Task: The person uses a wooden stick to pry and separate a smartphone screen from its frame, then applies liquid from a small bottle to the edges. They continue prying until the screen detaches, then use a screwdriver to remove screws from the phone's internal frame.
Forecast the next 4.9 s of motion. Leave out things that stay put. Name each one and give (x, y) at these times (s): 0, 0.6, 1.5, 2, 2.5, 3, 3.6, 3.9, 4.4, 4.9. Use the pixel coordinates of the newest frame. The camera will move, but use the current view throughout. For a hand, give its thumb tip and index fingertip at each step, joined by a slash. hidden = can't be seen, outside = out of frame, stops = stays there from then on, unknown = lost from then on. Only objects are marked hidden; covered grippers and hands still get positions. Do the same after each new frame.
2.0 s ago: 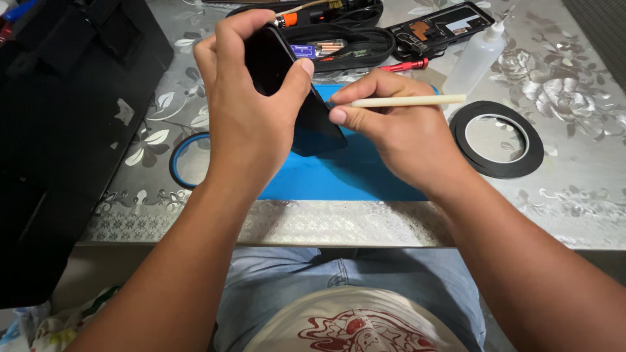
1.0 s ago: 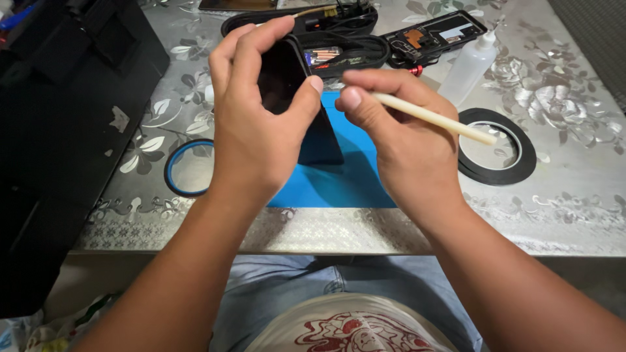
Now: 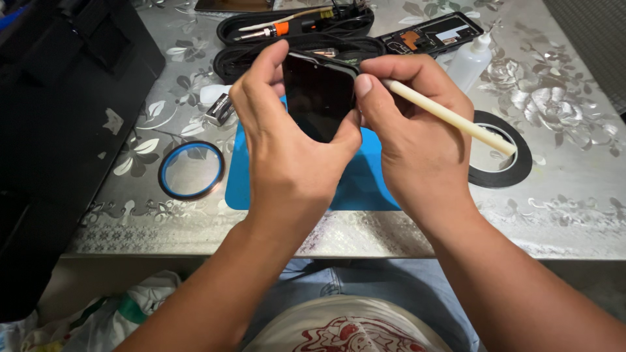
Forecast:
black smartphone: (319, 103) (311, 103) (334, 117) (330, 119) (328, 119) stops
cream stick pry tool: (440, 112) (445, 126) (461, 127) (449, 139) (469, 113) (440, 145) (454, 116) (462, 117) (460, 123) (458, 122)
left hand: (360, 114)/(282, 51) (343, 125)/(276, 48) (355, 148)/(334, 66) (354, 152)/(333, 66) (350, 149)/(326, 70) (356, 154)/(331, 65) (348, 147)/(318, 70) (350, 150)/(316, 67) (352, 151)/(319, 70) (350, 151)/(316, 72)
right hand: (362, 80)/(365, 72) (385, 98)/(376, 75) (382, 109)/(387, 97) (378, 116)/(385, 108) (388, 106)/(394, 90) (372, 112)/(377, 103) (374, 112)/(378, 96) (378, 109)/(385, 94) (377, 113)/(382, 104) (375, 111)/(382, 104)

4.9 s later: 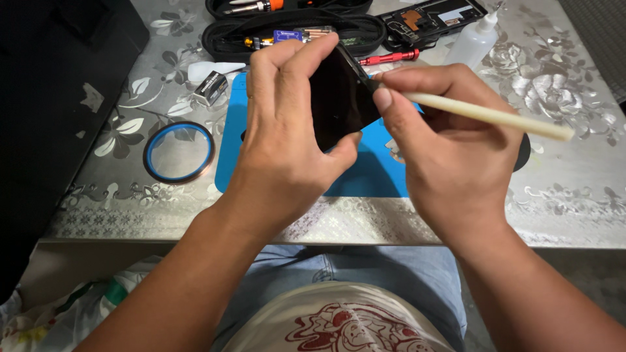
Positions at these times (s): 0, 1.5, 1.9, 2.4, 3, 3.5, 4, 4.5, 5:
black smartphone: (328, 102) (331, 104) (334, 105) (337, 112) (340, 111) (334, 111) (334, 113) (331, 108) (342, 87)
cream stick pry tool: (474, 111) (449, 152) (464, 146) (478, 132) (504, 132) (504, 132) (503, 142) (503, 128) (509, 90)
left hand: (354, 139)/(323, 50) (357, 136)/(332, 49) (356, 135)/(345, 48) (356, 152)/(341, 56) (364, 151)/(338, 53) (362, 144)/(319, 56) (355, 144)/(325, 81) (357, 129)/(312, 82) (367, 115)/(325, 49)
right hand: (385, 96)/(392, 88) (383, 107)/(390, 104) (393, 113)/(396, 105) (398, 115)/(402, 104) (409, 113)/(416, 101) (407, 117)/(419, 112) (406, 125)/(419, 118) (407, 111)/(425, 97) (419, 75)/(435, 60)

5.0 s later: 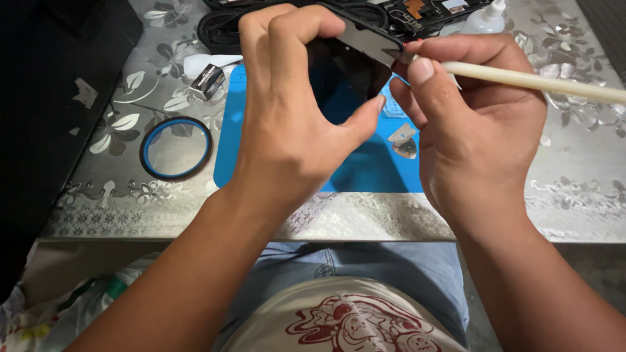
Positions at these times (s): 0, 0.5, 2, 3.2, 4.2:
black smartphone: (342, 78) (322, 77) (297, 69) (299, 80) (290, 63)
cream stick pry tool: (518, 79) (495, 91) (444, 128) (308, 142) (308, 142)
translucent squeeze bottle: (484, 22) (484, 22) (484, 22) (484, 22) (395, 116)
left hand: (368, 107)/(323, 38) (352, 98)/(297, 27) (226, 36)/(250, 25) (299, 40)/(260, 10) (312, 42)/outside
right hand: (422, 64)/(439, 48) (409, 82)/(419, 67) (379, 136)/(395, 71) (451, 71)/(512, 44) (374, 139)/(383, 92)

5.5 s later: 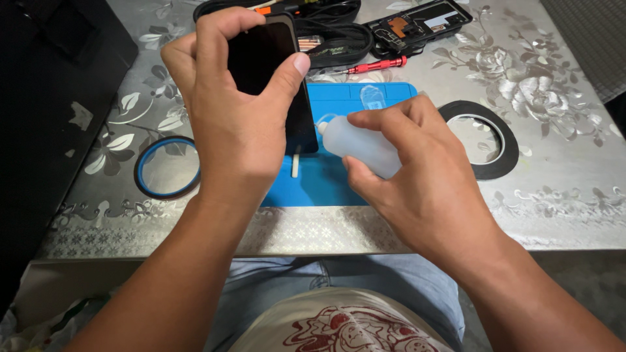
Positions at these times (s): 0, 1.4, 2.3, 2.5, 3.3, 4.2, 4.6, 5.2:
black smartphone: (274, 83) (288, 85) (316, 115) (318, 126) (322, 132) (310, 125) (288, 137) (288, 139)
translucent squeeze bottle: (362, 146) (414, 95) (402, 107) (396, 109) (390, 105) (408, 112) (407, 140) (394, 144)
left hand: (302, 67)/(254, 21) (313, 101)/(287, 37) (321, 146)/(317, 63) (329, 149)/(321, 75) (345, 157)/(337, 80) (333, 147)/(308, 68) (329, 137)/(282, 65) (329, 136)/(284, 65)
right hand: (351, 168)/(355, 121) (436, 96)/(428, 83) (436, 97)/(395, 105) (409, 111)/(383, 113) (376, 132)/(377, 111) (399, 130)/(427, 100) (386, 161)/(440, 117) (373, 167)/(422, 124)

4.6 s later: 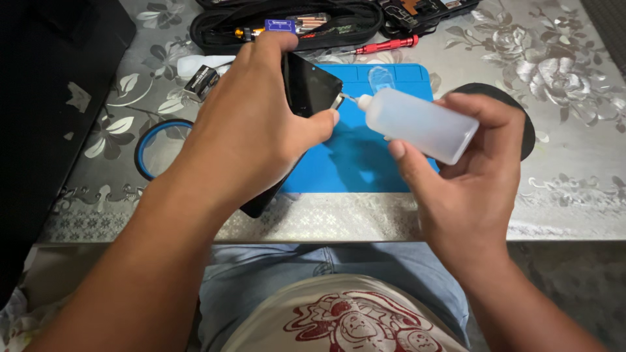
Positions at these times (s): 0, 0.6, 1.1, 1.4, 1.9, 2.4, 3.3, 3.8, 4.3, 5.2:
black smartphone: (291, 122) (291, 124) (290, 126) (291, 126) (286, 138) (286, 152) (273, 148) (274, 159) (192, 180) (203, 144)
cream stick pry tool: (210, 111) (210, 111) (210, 111) (210, 111) (210, 111) (210, 111) (210, 111) (210, 111) (210, 111) (326, 86)
translucent squeeze bottle: (419, 125) (404, 130) (396, 130) (400, 130) (454, 46) (463, 38) (473, 49) stops
left hand: (334, 122)/(285, 44) (334, 121)/(287, 44) (334, 123)/(285, 47) (333, 122)/(286, 44) (316, 148)/(282, 94) (322, 158)/(292, 87) (307, 145)/(273, 81) (312, 170)/(287, 100) (227, 183)/(194, 118) (240, 155)/(205, 75)
right hand: (395, 147)/(455, 101) (380, 154)/(435, 108) (371, 155)/(420, 105) (375, 156)/(424, 109) (446, 77)/(461, 48) (433, 66)/(471, 45) (417, 137)/(401, 125) (392, 138)/(394, 123) (259, 136)/(226, 122) (276, 127)/(251, 120)

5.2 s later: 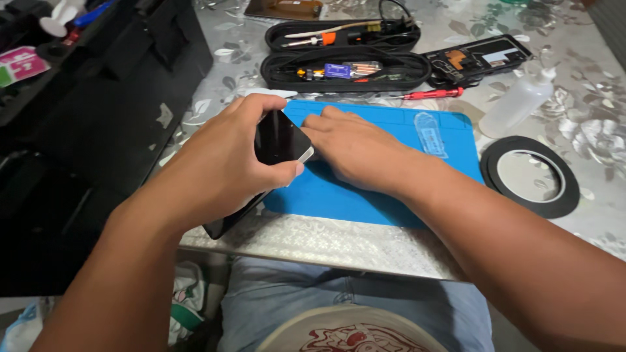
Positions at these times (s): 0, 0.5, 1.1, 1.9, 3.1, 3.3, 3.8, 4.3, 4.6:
black smartphone: (264, 164) (319, 146) (358, 182) (358, 180) (389, 155) (394, 153) stops
cream stick pry tool: (381, 125) (460, 119) (470, 198) (437, 202) (469, 213) (473, 216) (478, 217) (478, 211) (480, 210)
left hand: (297, 177)/(273, 107) (345, 161)/(335, 95) (388, 185)/(385, 145) (385, 185)/(385, 145) (406, 176)/(399, 110) (406, 173)/(404, 109) (411, 174)/(407, 108) (413, 180)/(408, 109) (413, 180)/(407, 109)
right hand: (324, 155)/(302, 147) (435, 138)/(434, 136) (420, 185)/(418, 174) (399, 192)/(403, 180) (423, 179)/(438, 175) (427, 183)/(441, 175) (431, 181)/(444, 174) stops

